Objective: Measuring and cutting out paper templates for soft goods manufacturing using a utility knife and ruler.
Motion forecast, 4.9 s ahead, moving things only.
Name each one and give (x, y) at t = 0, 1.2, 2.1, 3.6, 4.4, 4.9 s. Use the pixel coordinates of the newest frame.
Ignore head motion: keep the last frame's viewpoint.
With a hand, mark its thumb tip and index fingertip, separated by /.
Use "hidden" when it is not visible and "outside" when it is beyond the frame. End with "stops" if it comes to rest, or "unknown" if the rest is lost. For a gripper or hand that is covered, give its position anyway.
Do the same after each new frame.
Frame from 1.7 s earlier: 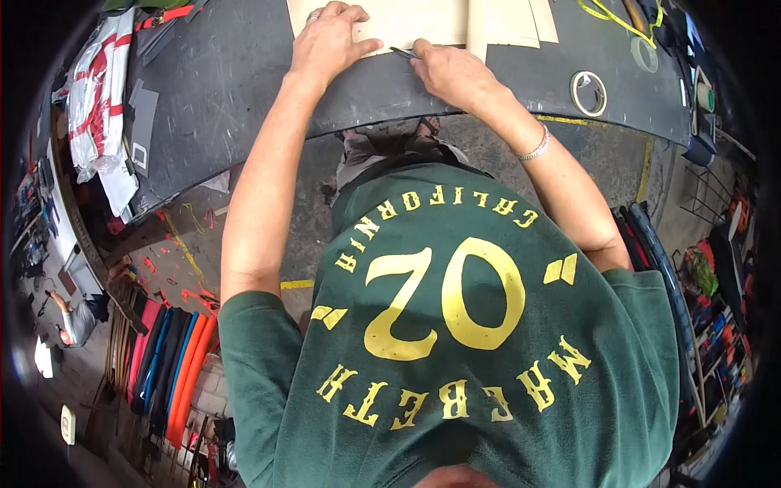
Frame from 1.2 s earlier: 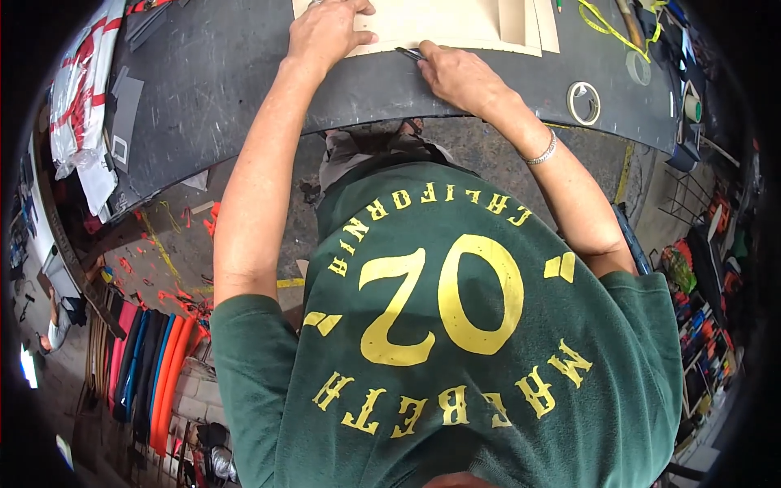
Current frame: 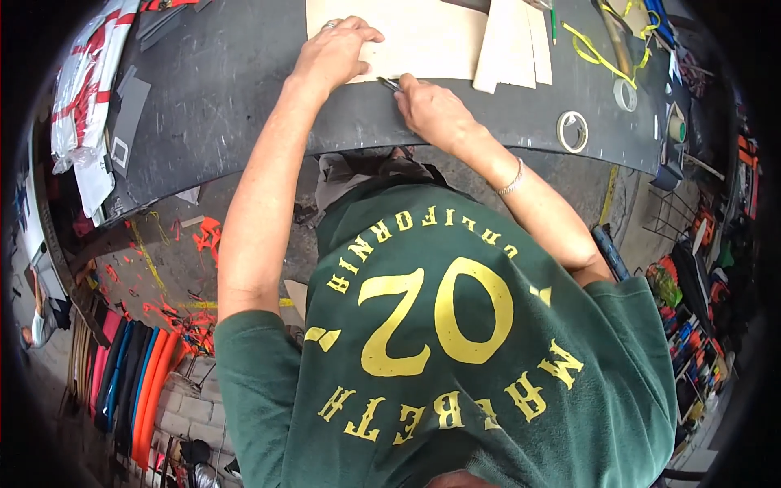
utility knife: (394, 87) (452, 97) (479, 133) (488, 139) (611, 154) (624, 159)
roll of white tape: (572, 132) (572, 132) (572, 132) (572, 132) (572, 132) (622, 180)
left hand: (367, 64)/(381, 36) (424, 70)/(439, 44) unknown
right hand: (402, 96)/(414, 92) (454, 112)/(465, 114) (467, 136)/(465, 144) (476, 146)/(481, 155) (600, 157)/(612, 154) (576, 169)/(580, 166)

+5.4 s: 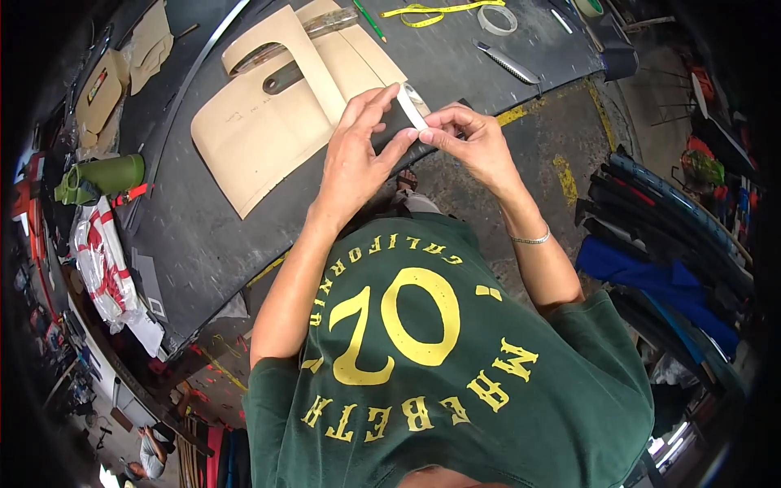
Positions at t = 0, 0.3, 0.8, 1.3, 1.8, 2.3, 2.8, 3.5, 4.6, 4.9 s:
roll of white tape: (414, 109) (403, 116) (384, 125) (371, 125) (373, 145) (362, 151) (354, 158) (362, 163) (385, 173) (381, 166)
left hand: (418, 134)/(404, 87) (404, 140)/(390, 95) (398, 145)/(377, 101) (363, 140)/(342, 83) (343, 137)/(352, 92) (349, 149)/(353, 114) (364, 157)/(369, 137) (349, 154)/(361, 134) (362, 186)/(359, 180) (359, 184)/(351, 177)
right hand: (427, 138)/(428, 129) (415, 150)/(416, 138) (403, 160)/(401, 149) (393, 151)/(389, 146) (408, 164)/(400, 160) (395, 163)/(385, 161) (377, 170)/(361, 159) (389, 173)/(377, 172) (383, 203)/(384, 191) (372, 191)/(384, 182)

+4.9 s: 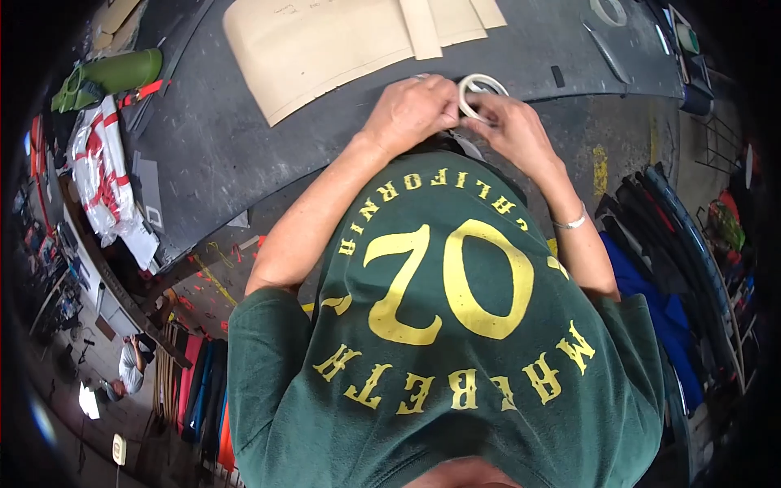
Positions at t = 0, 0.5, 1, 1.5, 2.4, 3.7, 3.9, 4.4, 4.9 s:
utility knife: (607, 54) (607, 54) (585, 35) (465, 109) (461, 104) (418, 90) (433, 93) (437, 103) (513, 110)
roll of white tape: (483, 99) (479, 71) (479, 71) (474, 70) (464, 67) (517, 68) (517, 68) (517, 68) hidden
small piece of white tape: hidden hidden hidden (439, 101) (406, 105) (370, 64) (370, 71) (365, 77) (365, 77)
left hand: (457, 110)/(453, 100) (448, 103)/(443, 95) (443, 89)/(433, 84) (439, 95)/(429, 94) (416, 99)/(409, 92) (372, 58)/(370, 56) (369, 65)/(366, 63) (371, 68)/(367, 63) (363, 58)/(363, 51)
right hand: (471, 122)/(484, 117) (521, 67)/(532, 46) (575, 33)/(583, 19) (465, 113)/(466, 102) (463, 110)/(460, 96) (386, 57)/(389, 57) (407, 61)/(408, 67) (414, 64)/(415, 73) (495, 79)/(499, 73)

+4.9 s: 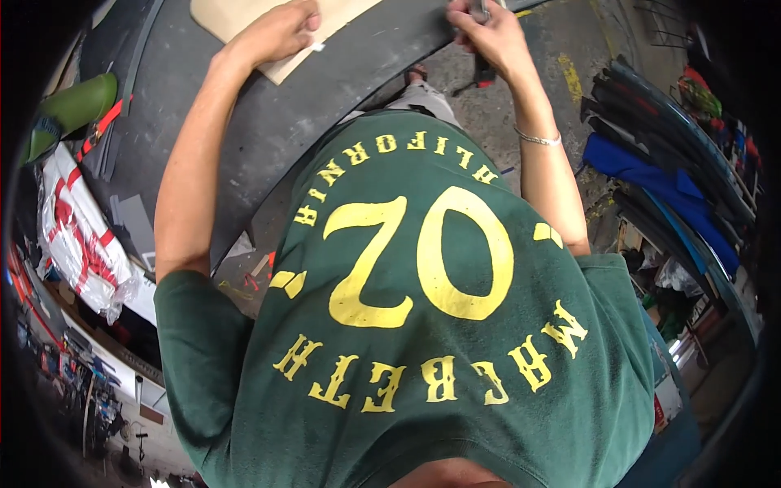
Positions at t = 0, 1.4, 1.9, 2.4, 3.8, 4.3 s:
utility knife: (482, 46) (461, 52) (458, 53) (430, 31) (380, 34) (381, 41)
roll of white tape: hidden (452, 9) (452, 5) hidden (469, 2) (469, 2)
large beige paper template: (283, 22) outside outside outside (260, 26) (260, 26)
small piece of white tape: hidden hidden (460, 20) hidden (317, 11) (305, 38)
left hand: (314, 32)/(311, 25) (431, 37)/(424, 30) (445, 23)/(433, 16) outside (304, 15)/(302, 18) (301, 36)/(293, 40)
right hand: (458, 20)/(460, 14) (456, 49)/(456, 42) (457, 50)/(454, 42) outside (327, 11)/(340, 15) (329, 8)/(334, 2)

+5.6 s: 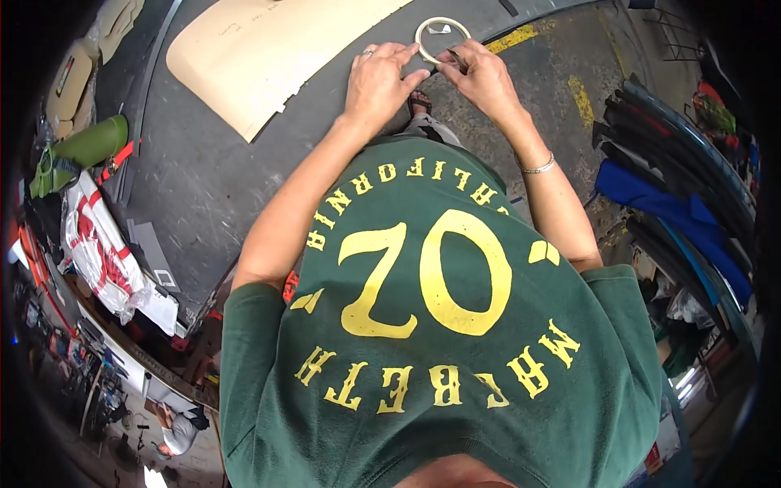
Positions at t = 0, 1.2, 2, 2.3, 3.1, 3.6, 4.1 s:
utility knife: (456, 65) (444, 59) (439, 57) (443, 56) (434, 61) (441, 64) (426, 68)
roll of white tape: (443, 41) (444, 28) (449, 26) (446, 26) (483, 42) stops
large beige paper template: (269, 55) (269, 55) (269, 55) (269, 55) (244, 48) (241, 52) (250, 62)
small piece of white tape: hidden hidden hidden (392, 11) (371, 27) (391, 10) (379, 14)
left hand: (431, 73)/(423, 50) (417, 46)/(406, 40) (422, 46)/(415, 42) (396, 15)/(387, 5) (359, 19)/(362, 10) (345, 13)/(342, 6) (368, 13)/(368, 16)
right hand: (445, 66)/(447, 55) (436, 56)/(445, 52) (435, 56)/(442, 49) (434, 57)/(441, 50) (388, 23)/(388, 18) (404, 10)/(410, 22) (393, 16)/(397, 28)

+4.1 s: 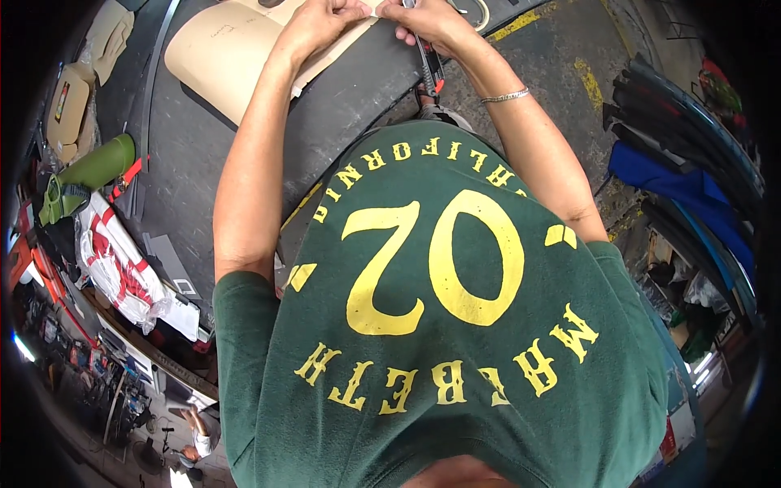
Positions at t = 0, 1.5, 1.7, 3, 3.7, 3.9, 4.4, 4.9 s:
utility knife: (426, 59) (422, 71) (423, 75) (456, 37) (453, 59) (451, 58) (455, 56) (448, 49)
roll of white tape: (470, 11) (470, 11) (470, 11) (440, 16) (446, 16) (450, 17) stops
small piece of white tape: (373, 11) (363, 36) (362, 39) (353, 34) stops
left hand: (363, 12)/(364, 15) (348, 36)/(340, 34) (351, 36)/(343, 33) (422, 38)/(412, 35) (421, 41)/(417, 41) (419, 42)/(414, 43) (421, 45)/(416, 46) (428, 44)/(421, 45)
right hand: (387, 12)/(392, 23) (393, 16)/(391, 29) (388, 18)/(387, 30) (448, 40)/(448, 34) (448, 50)/(454, 44) (444, 56)/(452, 51) (451, 52)/(457, 53) (447, 47)/(452, 45)

